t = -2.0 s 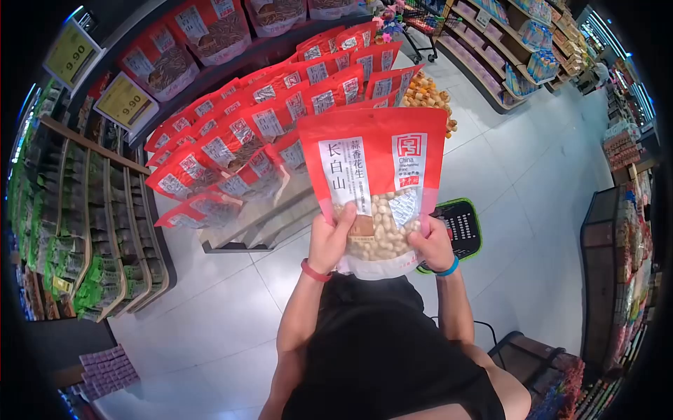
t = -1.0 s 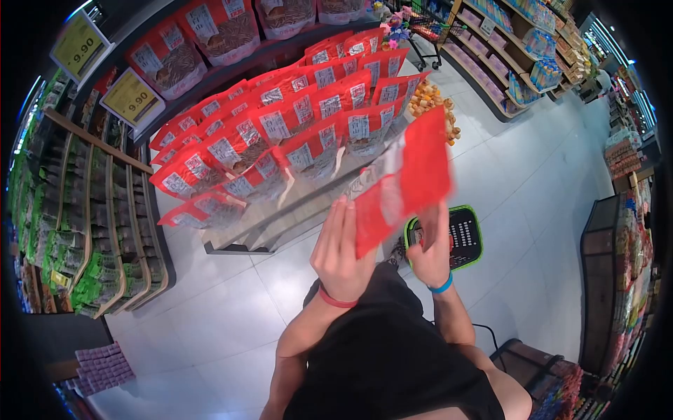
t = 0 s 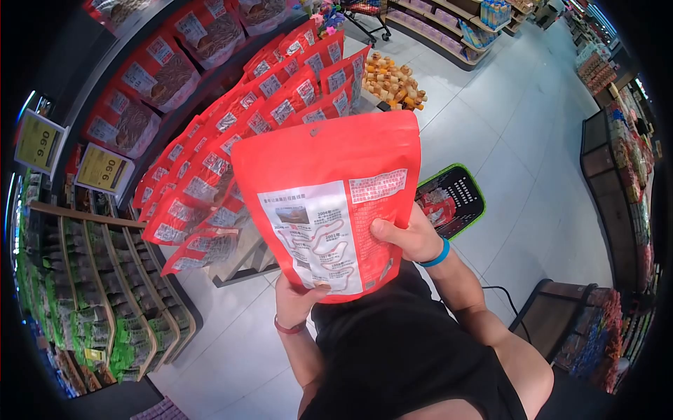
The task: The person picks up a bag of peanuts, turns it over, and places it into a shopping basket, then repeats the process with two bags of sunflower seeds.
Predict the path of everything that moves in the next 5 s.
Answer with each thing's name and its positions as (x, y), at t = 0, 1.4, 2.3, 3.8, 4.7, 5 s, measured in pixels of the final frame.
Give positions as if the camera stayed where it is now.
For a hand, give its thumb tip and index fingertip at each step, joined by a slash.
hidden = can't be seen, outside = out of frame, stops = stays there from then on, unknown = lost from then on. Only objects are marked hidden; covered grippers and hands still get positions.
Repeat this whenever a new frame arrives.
red bag of peanuts: (332, 208) (298, 240) (304, 246) (317, 234) (329, 230) (328, 234)
left hand: (326, 290)/(313, 259) (310, 305)/(296, 282) (317, 307)/(305, 283) (322, 297)/(313, 277) (332, 291)/(323, 273) (331, 295)/(322, 277)
right hand: (375, 225)/(357, 200) (327, 227)/(317, 225) (343, 191)/(322, 209) (354, 215)/(342, 219) (372, 201)/(359, 205) (371, 205)/(358, 209)

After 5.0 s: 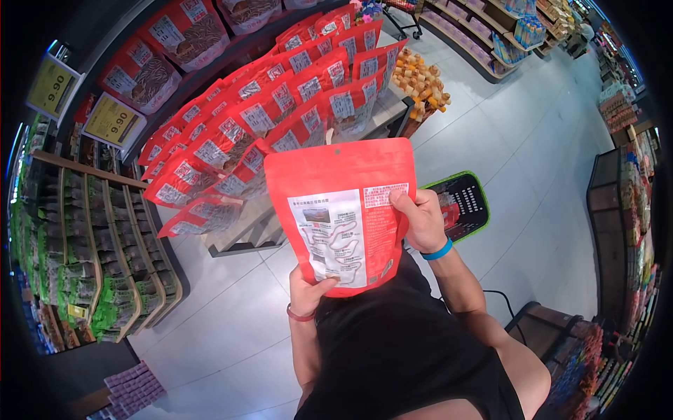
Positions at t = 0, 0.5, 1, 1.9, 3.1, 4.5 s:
red bag of peanuts: (343, 217) (339, 219) (340, 221) (346, 221) (445, 179) (461, 205)
left hand: (335, 280)/(328, 261) (332, 282)/(325, 261) (332, 284)/(326, 263) (336, 278)/(329, 258) (438, 257)/(435, 234) (442, 224)/(439, 221)
right hand: (394, 195)/(380, 197) (386, 203)/(376, 204) (388, 208)/(377, 207) (391, 203)/(379, 200) (475, 200)/(448, 189) (465, 214)/(461, 217)

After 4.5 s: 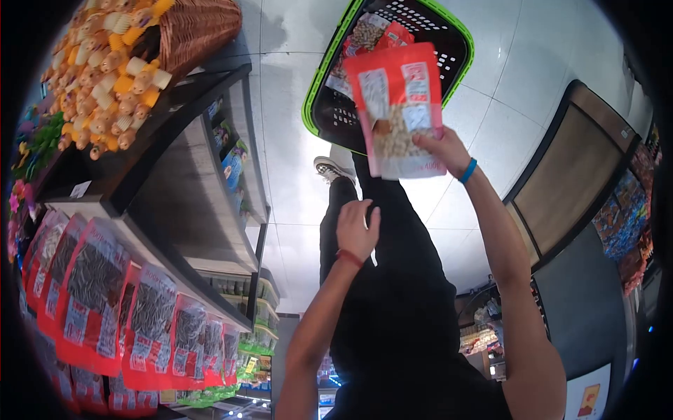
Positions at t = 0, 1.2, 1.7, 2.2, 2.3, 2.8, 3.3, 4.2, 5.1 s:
red bag of peanuts: (397, 110) (370, 50) (369, 52) (367, 49) (367, 50) (370, 49) (376, 55) stops
left hand: (376, 211)/(370, 202) (379, 188)/(378, 185) (380, 188)/(380, 184) (376, 187)/(376, 183) (376, 186)/(376, 182) (376, 188)/(377, 184) (375, 190)/(376, 185) (379, 223)/(379, 215) (315, 291)/(320, 283)
right hand: (416, 140)/(414, 132) (369, 27)/(365, 18) (371, 62)/(364, 41) (364, 56)/(358, 39) (361, 57)/(359, 38) (359, 66)/(367, 48) (374, 58)/(368, 62) (371, 195)/(370, 198) (319, 297)/(319, 275)

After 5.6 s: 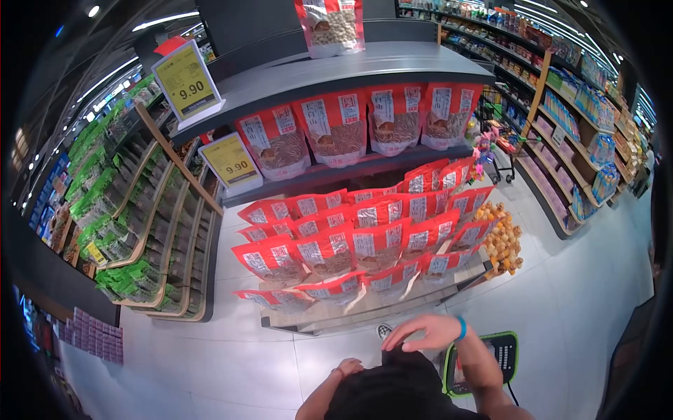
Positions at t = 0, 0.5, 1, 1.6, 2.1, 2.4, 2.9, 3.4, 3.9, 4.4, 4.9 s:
red bag of peanuts: (331, 21) (331, 21) (330, 18) (330, 16) (332, 3) outside (347, 189) (324, 282) (289, 322) (293, 356) (295, 362)
left hand: (359, 361)/(362, 362) (342, 364)/(339, 364) (340, 373)/(345, 371) (341, 367)/(346, 366) (341, 359)/(345, 358) (336, 349)/(337, 345) (330, 258)/(377, 236) (319, 340)/(327, 318) (314, 385)/(289, 373) (310, 416)/(299, 389) unknown
right hand: (405, 348)/(392, 346) outside/(394, 6) (350, 7)/(370, 8) (339, 16)/(345, 16) (342, 2)/(343, 3) outside (357, 161)/(323, 172) (332, 294)/(315, 274) (316, 348)/(311, 326) (322, 372)/(316, 354) (327, 341)/(314, 349)

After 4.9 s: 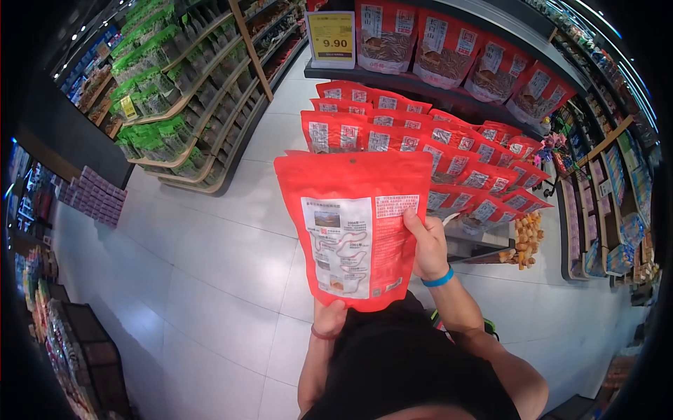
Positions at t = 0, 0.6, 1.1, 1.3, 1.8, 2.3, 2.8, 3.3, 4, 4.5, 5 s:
red bag of peanuts: (355, 229) (364, 224) (348, 223) (353, 231) (325, 268) (314, 275) (368, 267) (368, 272) (399, 291) (439, 326) (467, 331)
right hand: (411, 209)/(389, 216) (419, 212)/(398, 218) (375, 259)/(369, 245) (391, 253)/(379, 242) (352, 280)/(349, 262) (344, 300)/(348, 259) (377, 265)/(353, 272) unknown

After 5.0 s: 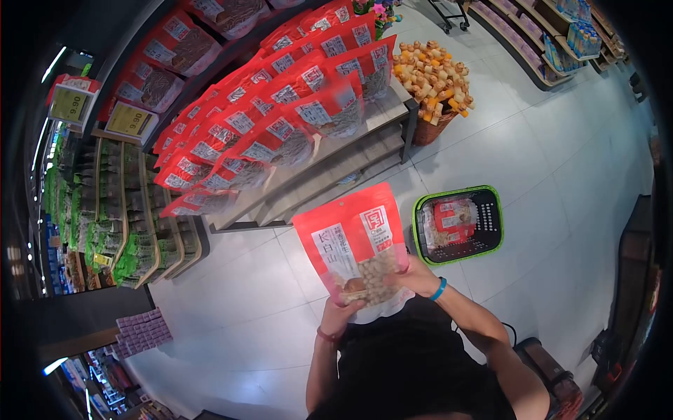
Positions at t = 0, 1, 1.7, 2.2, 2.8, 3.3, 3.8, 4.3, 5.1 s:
red bag of peanuts: (354, 254) (419, 216) (465, 234) (447, 222) stops
left hand: (363, 301)/(360, 287) (375, 220)/(377, 218) (432, 272)/(429, 270) (425, 267)/(425, 267) (424, 265)/(425, 264) (426, 263)/(426, 262) (417, 273)/(419, 272) (342, 228)/(343, 231) (316, 288)/(318, 289)
right hand: (385, 282)/(376, 264) (420, 238)/(420, 232) (457, 240)/(456, 242) (436, 227)/(433, 232) (431, 221)/(442, 218) (430, 222)/(440, 219) (431, 250)/(432, 253) (395, 253)/(400, 253) (336, 191)/(338, 193)

